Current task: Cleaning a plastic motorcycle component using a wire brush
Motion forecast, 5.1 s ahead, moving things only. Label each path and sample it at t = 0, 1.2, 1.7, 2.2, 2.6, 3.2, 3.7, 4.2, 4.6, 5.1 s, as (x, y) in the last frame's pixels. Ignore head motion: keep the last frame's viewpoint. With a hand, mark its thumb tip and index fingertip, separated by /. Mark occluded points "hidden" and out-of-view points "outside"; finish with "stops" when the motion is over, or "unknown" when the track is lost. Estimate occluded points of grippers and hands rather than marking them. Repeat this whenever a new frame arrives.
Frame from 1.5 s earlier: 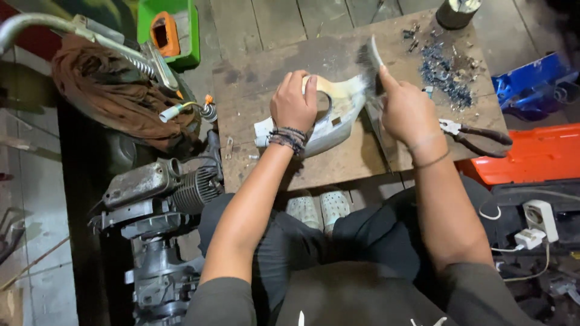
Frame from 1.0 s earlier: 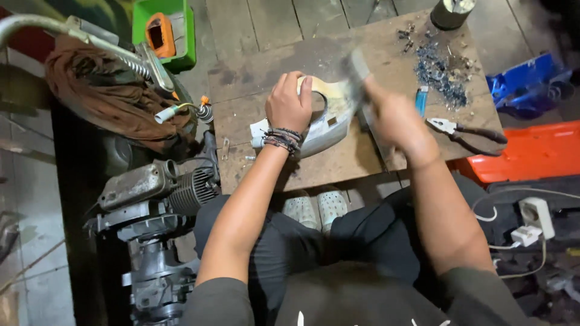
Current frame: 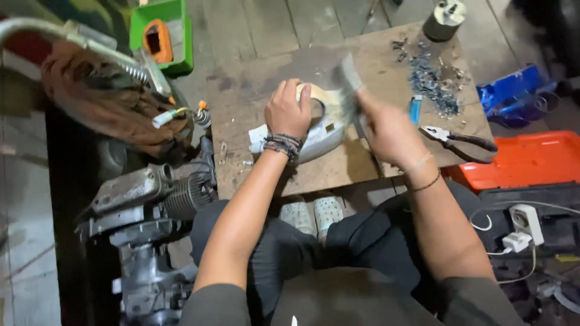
wire brush: (354, 83) (379, 72) (346, 91) (365, 78) (364, 84) (366, 77) (394, 70) (393, 66) (383, 68) (397, 56)
right hand: (366, 122)/(356, 91) (380, 107)/(375, 76) (359, 126)/(351, 98) (371, 116)/(369, 80) (370, 119)/(363, 87) (387, 119)/(369, 75) (395, 97)/(399, 61) (391, 93)/(399, 57) (378, 85)/(392, 53) (392, 76)/(411, 41)

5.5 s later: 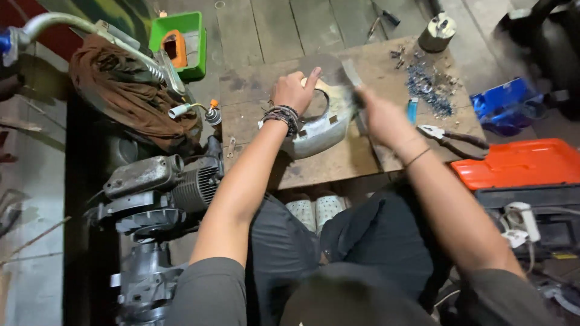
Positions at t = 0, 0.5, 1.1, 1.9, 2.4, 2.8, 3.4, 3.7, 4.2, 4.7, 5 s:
white plastic handlebar cover: (322, 122) (323, 121) (322, 123) (320, 121) (320, 123) (320, 123) (322, 122) (321, 125) (317, 133) (314, 138) (314, 138)
wire brush: (355, 86) (370, 44) (362, 50) (391, 49) (379, 57) (376, 60) (370, 54) (377, 62) (374, 71) (380, 77) (382, 80)
left hand: (320, 70)/(302, 91) (323, 73)/(302, 93) (322, 75)/(303, 94) (320, 75)/(302, 95) (320, 76)/(302, 95) (318, 76)/(301, 96) (319, 76)/(301, 96) (321, 78)/(302, 98) (312, 79)/(306, 93) (236, 77)/(253, 78) (228, 85)/(247, 89)
right hand: (366, 111)/(355, 95) (385, 77)/(371, 52) (373, 83)/(358, 59) (400, 73)/(397, 63) (387, 76)/(388, 71) (388, 93)/(376, 68) (379, 85)/(368, 62) (384, 91)/(380, 64) (380, 98)/(379, 70) (386, 95)/(392, 72) (386, 95)/(394, 73)

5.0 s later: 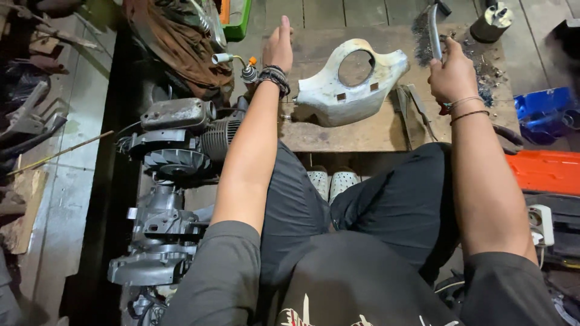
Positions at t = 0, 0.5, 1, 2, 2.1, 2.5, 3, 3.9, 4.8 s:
wire brush: (434, 43) (430, 41) (430, 43) (429, 47) (429, 46) (424, 46) (422, 47) (422, 49) (433, 42)
left hand: (282, 19)/(295, 33) (300, 24)/(309, 42) (302, 28)/(310, 49) (309, 33)/(312, 53) (308, 33)/(313, 52) (308, 34)/(310, 53) (309, 34)/(303, 61) (309, 37)/(299, 63) (335, 59)/(338, 40)
right hand: (435, 60)/(448, 39) (432, 61)/(444, 41) (432, 61)/(444, 43) (430, 63)/(442, 45) (429, 63)/(443, 44) (428, 65)/(439, 45) (423, 65)/(438, 46) (423, 66)/(438, 46) (434, 59)/(446, 39)

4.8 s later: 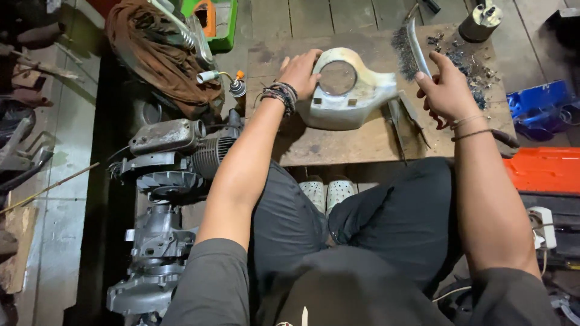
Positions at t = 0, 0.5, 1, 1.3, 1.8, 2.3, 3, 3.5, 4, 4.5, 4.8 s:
white plastic handlebar cover: (335, 101) (329, 94) stops
wire brush: (417, 56) (436, 55) (402, 59) (373, 65) (353, 49) (344, 40) (394, 47) (351, 41) (367, 60) (350, 47) (371, 63)
left hand: (320, 75)/(322, 56) (311, 74)/(315, 49) (317, 58)/(314, 43) (317, 61)/(313, 61) (314, 63)/(312, 61) (314, 63)/(311, 60) (314, 62)/(311, 61) (313, 60)/(310, 60) (314, 61)/(307, 61) stops
right hand: (419, 74)/(431, 52) (438, 74)/(441, 57) (421, 78)/(414, 60) (386, 80)/(383, 79) (367, 63)/(376, 69) (359, 58)/(369, 65) (406, 65)/(412, 76) (365, 62)/(373, 72) (374, 82)/(379, 97) (357, 70)/(362, 85) (374, 82)/(378, 96)

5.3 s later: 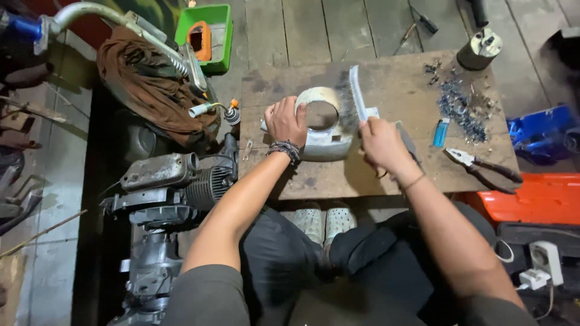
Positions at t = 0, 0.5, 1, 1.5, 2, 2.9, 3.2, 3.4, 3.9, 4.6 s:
white plastic handlebar cover: (321, 135) (321, 134) (321, 136) (338, 128) (340, 120) (334, 119) (333, 120) (336, 121) (337, 119) (330, 118)
wire brush: (356, 98) (356, 99) (425, 79) (383, 88) (397, 85) (377, 86) (371, 89) (407, 77) (370, 90) (373, 89)
left hand: (305, 105)/(299, 102) (303, 104)/(299, 102) (308, 110)/(297, 105) (346, 115)/(321, 104) (336, 108)/(310, 100) (339, 111)/(311, 101) (339, 111)/(311, 102) (336, 112)/(309, 103) (339, 110)/(313, 101) (332, 106)/(305, 99)
right hand: (355, 128)/(360, 142) (362, 123)/(366, 135) (422, 103)/(411, 117) (389, 116)/(397, 129) (398, 111)/(407, 123) (380, 112)/(390, 125) (379, 117)/(391, 127) (410, 101)/(416, 115) (380, 114)/(388, 125) (378, 114)/(388, 124)

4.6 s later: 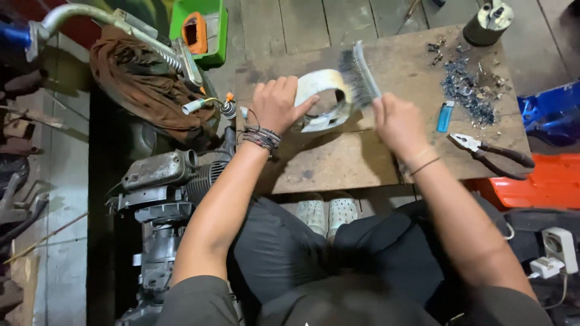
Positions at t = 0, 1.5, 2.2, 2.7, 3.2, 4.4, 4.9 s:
wire brush: (364, 77) (398, 73) (397, 71) (386, 81) (373, 80) (389, 79) (368, 91)
right hand: (371, 103)/(382, 113) (401, 94)/(400, 107) (393, 107)/(399, 81) (388, 120)/(379, 92) (379, 121)/(372, 86) (390, 105)/(391, 76) (376, 118)/(373, 90)

